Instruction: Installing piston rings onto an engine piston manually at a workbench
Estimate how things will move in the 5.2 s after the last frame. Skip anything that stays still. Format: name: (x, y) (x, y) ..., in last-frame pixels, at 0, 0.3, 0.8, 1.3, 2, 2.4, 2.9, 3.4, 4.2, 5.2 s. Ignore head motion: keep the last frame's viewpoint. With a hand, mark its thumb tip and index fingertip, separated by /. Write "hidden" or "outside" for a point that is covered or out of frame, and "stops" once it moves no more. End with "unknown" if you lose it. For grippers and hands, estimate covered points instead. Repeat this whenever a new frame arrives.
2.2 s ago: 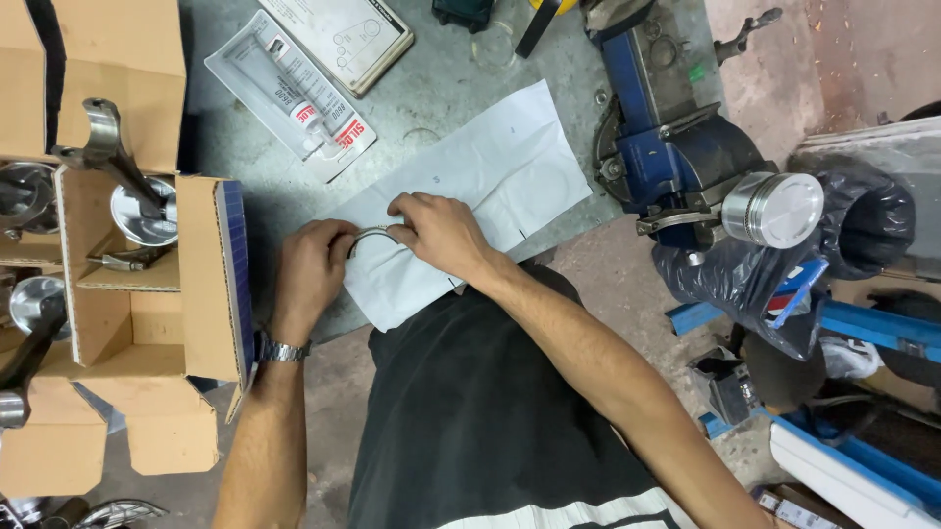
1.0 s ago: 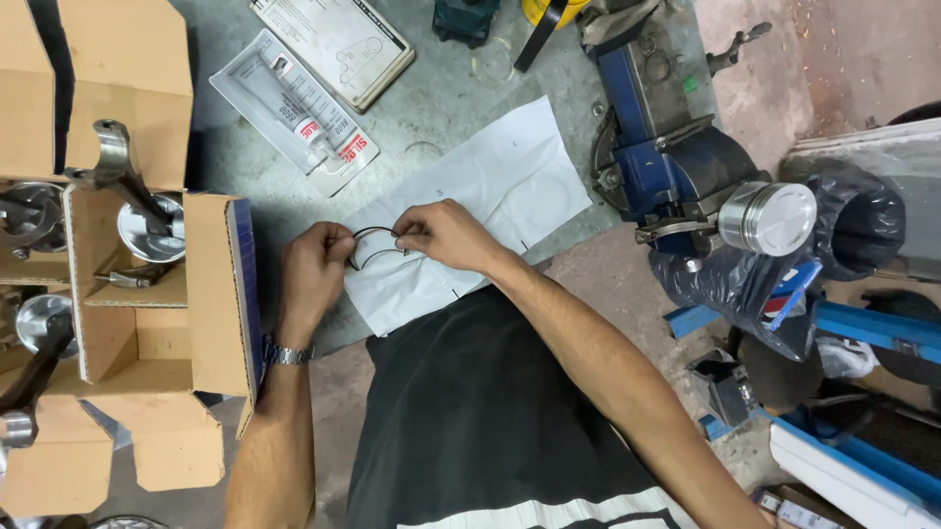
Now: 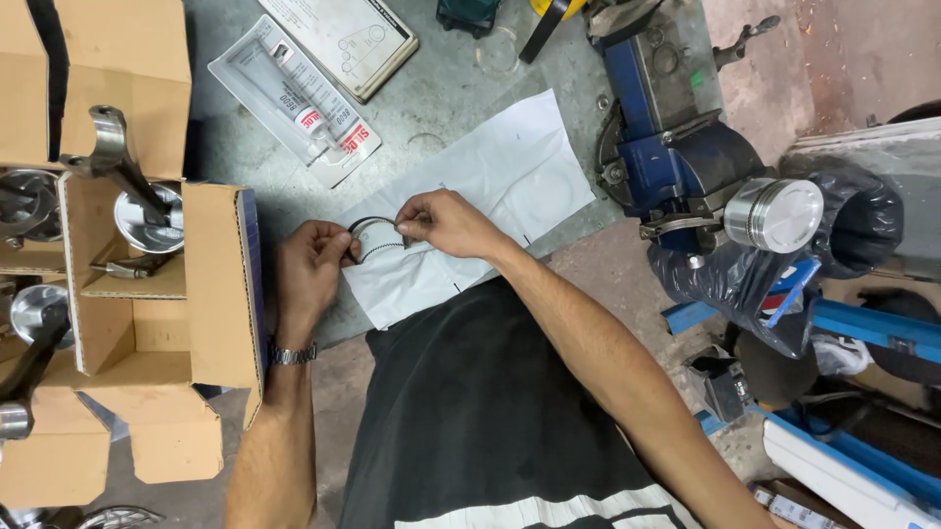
thin metal piston ring: (375, 240) (373, 241) (347, 228) (435, 230) (613, 291) (685, 309) (802, 219) (773, 210) (775, 208) (788, 216)
left hand: (345, 233)/(348, 235) (344, 232)/(344, 230) (316, 228)/(318, 226) (402, 222)/(392, 223) (591, 271)/(587, 253) (669, 283)/(665, 277) (749, 232)/(754, 229) (733, 217)/(734, 225) (732, 216)/(737, 219) (799, 166)/(803, 164)
right hand: (397, 231)/(396, 230) (396, 229)/(395, 232) (400, 227)/(398, 225) (468, 222)/(448, 223) (654, 303)/(636, 291) (720, 298)/(707, 294) (816, 177)/(810, 181) (806, 180)/(794, 184) (807, 180)/(803, 177) (830, 197)/(832, 208)

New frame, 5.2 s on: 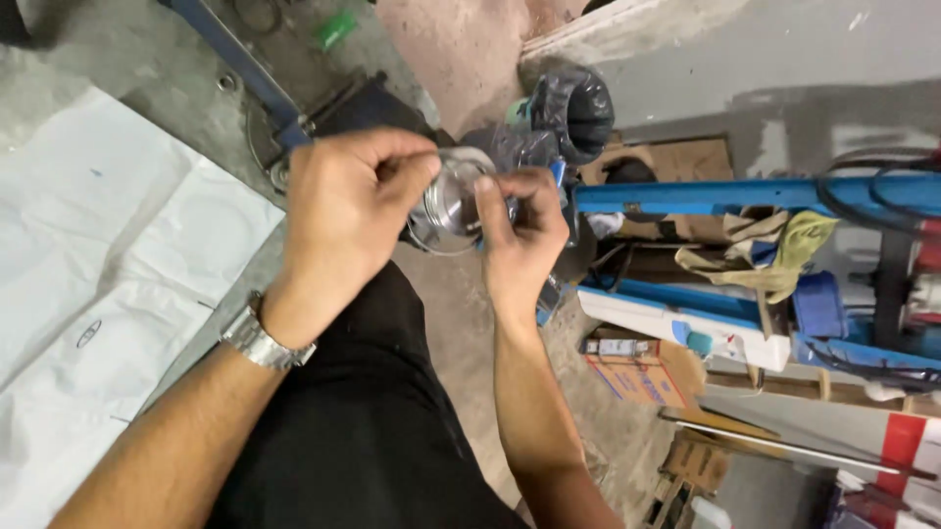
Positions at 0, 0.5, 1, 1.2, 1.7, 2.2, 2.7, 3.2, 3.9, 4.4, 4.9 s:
thin metal piston ring: (451, 213) (440, 171) (446, 146) (451, 143) (460, 149) (462, 136) (462, 145) (462, 147) (462, 179) (460, 184) (467, 199)
left hand: (434, 154)/(439, 149) (410, 152)/(421, 137) (392, 149)/(420, 119) (406, 152)/(426, 127) (410, 164)/(438, 135) (410, 135)/(436, 119) (406, 156)/(437, 137) (406, 160)/(437, 141) (418, 189)/(445, 154) (440, 220)/(441, 140) (436, 237)/(435, 156)
right hand: (487, 175)/(493, 186) (485, 159)/(481, 163) (478, 155)/(477, 157) (481, 151)/(480, 157) (490, 151)/(489, 156) (491, 144)/(488, 153) (490, 146)/(488, 153) (490, 143)/(488, 154) (495, 184)/(502, 178) (492, 221)/(500, 229) (499, 217)/(494, 204)

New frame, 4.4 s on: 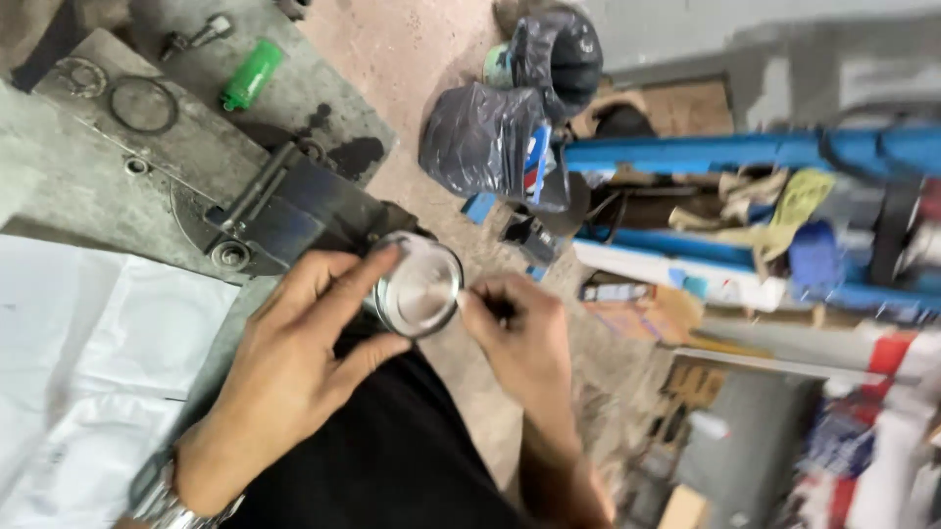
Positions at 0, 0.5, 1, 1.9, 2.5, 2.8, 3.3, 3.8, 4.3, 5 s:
thin metal piston ring: (421, 288) (428, 315) (429, 318) (451, 303) (475, 270) (467, 262) (454, 257) (446, 256) (446, 256) hidden
left hand: (401, 344)/(391, 254) (401, 357)/(387, 274) (390, 347)/(387, 277) (449, 313)/(422, 274) (468, 290)/(424, 251) (463, 286)/(414, 244) (457, 285)/(405, 250) (446, 288)/(400, 250) (447, 263)/(402, 244) outside
right hand: (463, 299)/(473, 308) (468, 312)/(461, 298) (457, 299)/(462, 285) (473, 261)/(460, 259) (485, 226)/(467, 226) (467, 226)/(465, 220) (450, 220)/(446, 216) (476, 230)/(445, 215) (471, 247)/(457, 222) (396, 290)/(394, 266)

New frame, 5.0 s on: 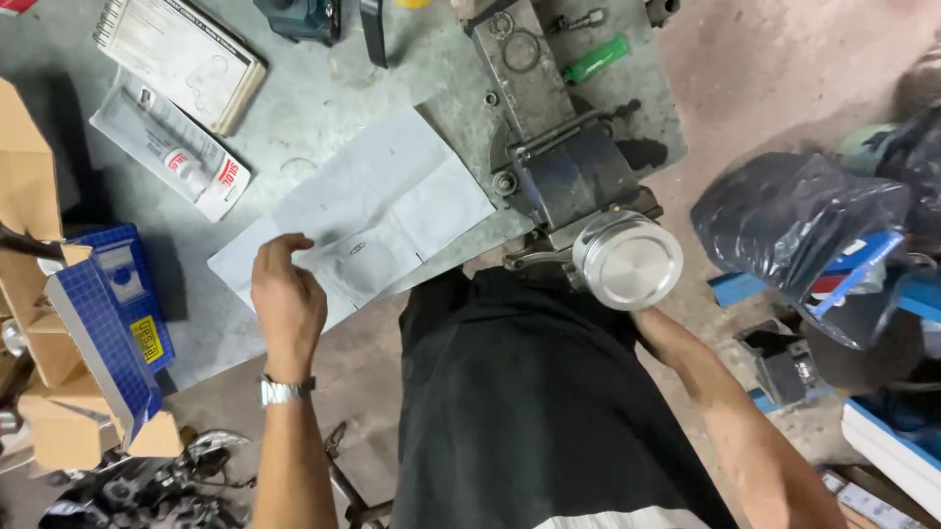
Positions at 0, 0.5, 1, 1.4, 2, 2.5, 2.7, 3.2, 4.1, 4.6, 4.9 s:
thick dark piston ring: hidden hidden hidden hidden (327, 223) (320, 214) (312, 222) (303, 204) (374, 317) (455, 360) (462, 389)
left hand: (300, 267)/(312, 249) (340, 250)/(341, 248) (321, 241)/(343, 229) (319, 217)/(328, 209) (313, 222)/(315, 211) (295, 212)/(295, 201) (298, 214)/(300, 199) (271, 208)/(270, 195) (329, 337)/(337, 277) (414, 393)/(437, 313) (447, 382)/(469, 338)
right hand: (594, 287)/(606, 271) (369, 296)/(377, 307) (365, 289)/(361, 298) (364, 305)/(371, 300) (366, 289)/(378, 241) (358, 273)/(358, 239) (335, 231)/(320, 204) (327, 224)/(326, 200) (391, 354)/(408, 343) (476, 394)/(503, 362) (495, 397)/(502, 367)

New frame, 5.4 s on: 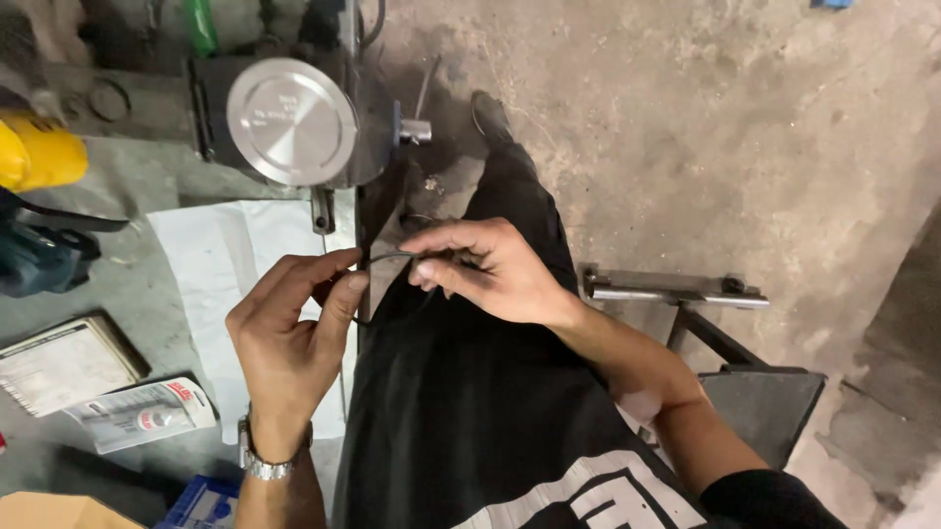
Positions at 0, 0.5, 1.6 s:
thick dark piston ring: (385, 273) (491, 126) outside
left hand: (353, 272)/(346, 252) (379, 142)/(180, 70) (354, 114)/(245, 134)
right hand: (421, 268)/(402, 251) (498, 85)/(480, 99) outside

